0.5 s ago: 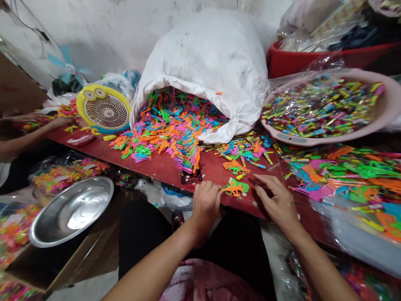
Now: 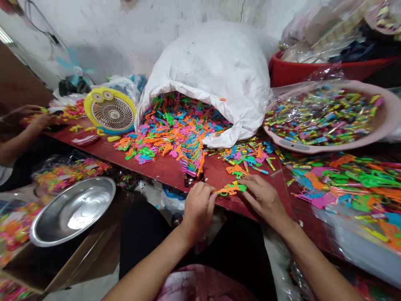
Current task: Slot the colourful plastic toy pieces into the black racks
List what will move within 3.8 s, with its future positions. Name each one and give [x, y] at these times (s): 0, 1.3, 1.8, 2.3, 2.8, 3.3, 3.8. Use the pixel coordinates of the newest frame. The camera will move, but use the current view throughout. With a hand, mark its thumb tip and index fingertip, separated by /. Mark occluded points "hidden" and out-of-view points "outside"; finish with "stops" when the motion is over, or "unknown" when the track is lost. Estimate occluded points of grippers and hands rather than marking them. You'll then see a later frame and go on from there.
green and orange toy guns: [231, 189] [214, 169] [213, 170] [205, 162] [206, 168] [206, 169] [200, 169]
left hand: [215, 192]/[216, 195] [195, 166]/[195, 154] [194, 169]/[191, 151] [206, 162]/[205, 163] [194, 157]/[196, 148] [186, 157]/[194, 152] [190, 161]/[194, 153]
right hand: [243, 189]/[235, 181] [208, 173]/[206, 172] [207, 183]/[203, 168] [200, 178]/[199, 166] [205, 175]/[204, 172] [201, 175]/[201, 171] [198, 173]/[196, 173]

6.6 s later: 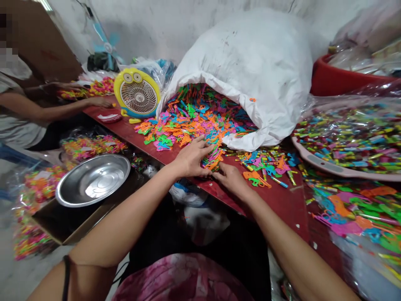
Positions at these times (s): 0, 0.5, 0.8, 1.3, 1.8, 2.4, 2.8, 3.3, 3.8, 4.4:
black rack filled with colourful toy pieces: [213, 154] [213, 154] [212, 151] [211, 149] [202, 147] [202, 147] [203, 148] [190, 147] stops
left hand: [211, 173]/[217, 149] [212, 172]/[216, 149] [212, 169]/[216, 147] [217, 166]/[212, 160] [207, 160]/[204, 143] [208, 178]/[201, 172] [213, 180]/[210, 176] [188, 179]/[187, 174] [189, 170]/[187, 174] [187, 170]/[183, 176]
right hand: [214, 172]/[214, 173] [212, 171]/[217, 176] [212, 170]/[212, 171] [215, 172]/[213, 173] [242, 177]/[236, 172] [276, 182]/[269, 183] [234, 156]/[226, 155] [214, 148]/[211, 136] [213, 149]/[211, 144] [214, 150]/[213, 148]

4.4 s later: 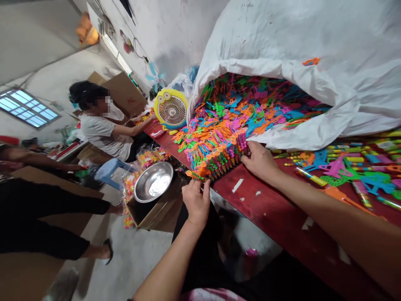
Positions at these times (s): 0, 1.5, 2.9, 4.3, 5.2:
black rack filled with colourful toy pieces: [218, 156] [217, 156] [217, 154] [232, 158] [237, 157]
left hand: [208, 181]/[206, 188] [210, 182]/[213, 181] [208, 181]/[214, 179] [211, 180]/[210, 183] [205, 179]/[210, 172]
right hand: [244, 155]/[243, 151] [203, 172]/[205, 170] [201, 179]/[203, 174] [218, 180]/[223, 188] [223, 183]/[224, 186]

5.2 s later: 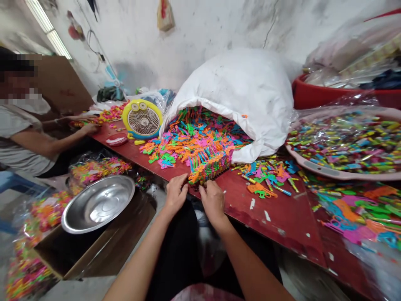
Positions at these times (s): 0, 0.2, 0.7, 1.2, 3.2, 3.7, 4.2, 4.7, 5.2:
black rack filled with colourful toy pieces: [210, 166] [210, 166] [218, 172] [239, 174] [237, 176] [236, 181] [224, 184] stops
orange and green toy guns: [260, 191] [260, 191] [260, 191] [260, 185] [282, 211] [285, 212] [275, 201] [267, 196] [265, 195]
left hand: [187, 184]/[191, 178] [190, 186]/[195, 185] [216, 209]/[216, 199] [249, 213]/[250, 199] [220, 174]/[209, 154] [222, 183]/[211, 163] [215, 198]/[193, 176] [215, 197]/[194, 177] [203, 192]/[184, 173]
right hand: [203, 186]/[203, 188] [213, 191]/[210, 189] [298, 209]/[294, 205] [273, 195]/[266, 191] [270, 216]/[272, 227] [269, 217]/[272, 232] [261, 207]/[264, 220] [254, 204]/[258, 213] [255, 204]/[254, 207]

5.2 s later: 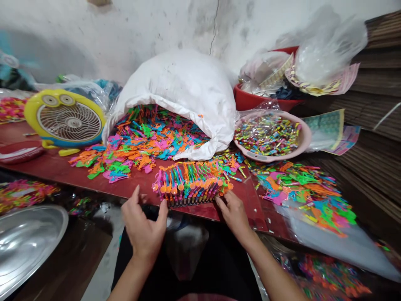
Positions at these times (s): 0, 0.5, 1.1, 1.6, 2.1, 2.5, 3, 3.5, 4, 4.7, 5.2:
black rack filled with colourful toy pieces: [190, 185] [185, 182] [184, 180] [183, 180] [186, 177] [192, 178] [191, 176] [182, 170] [175, 170] [172, 170] [171, 171]
left hand: [166, 200]/[139, 185] [217, 186]/[224, 180] [228, 187]/[230, 178] [224, 184]/[225, 182] [223, 183]/[225, 179] [223, 184]/[226, 175] [199, 197]/[192, 179] [184, 191]/[174, 164] [169, 200]/[170, 188] [172, 193]/[170, 193] [166, 193]/[166, 192]
right hand: [218, 197]/[217, 200] [218, 193]/[221, 202] [217, 196]/[211, 196] [215, 197]/[211, 195] [216, 197]/[215, 201] [220, 200]/[217, 199] [200, 214]/[194, 215] [238, 184]/[237, 181] [240, 179]/[239, 178] [227, 179]/[224, 178] [231, 175]/[231, 177]

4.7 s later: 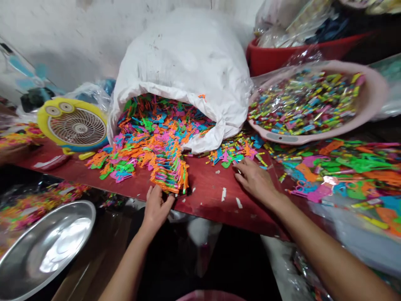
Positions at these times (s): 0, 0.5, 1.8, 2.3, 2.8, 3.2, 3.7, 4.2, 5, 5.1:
black rack filled with colourful toy pieces: [169, 167] [169, 168] [165, 165] [165, 165] [163, 164] [165, 165] [143, 171] [151, 168] [159, 166] [159, 166]
pink and green toy guns: hidden [236, 163] [193, 185] [179, 208] [176, 191] [174, 187] [174, 200] [164, 192] hidden hidden
left hand: [173, 192]/[171, 192] [166, 193]/[167, 190] [165, 196]/[152, 173] [164, 196]/[154, 173] [162, 200]/[153, 173] [153, 196]/[159, 176] [158, 211]/[129, 180] [159, 202]/[155, 189] [150, 196]/[151, 189] [150, 196]/[147, 185]
right hand: [239, 172]/[235, 170] [245, 166]/[245, 168] [185, 197]/[192, 203] [179, 211]/[169, 202] [170, 200]/[177, 202] [169, 196]/[180, 202] [171, 201]/[169, 200] [168, 199]/[171, 202] [176, 195]/[171, 196] [176, 195]/[171, 195]

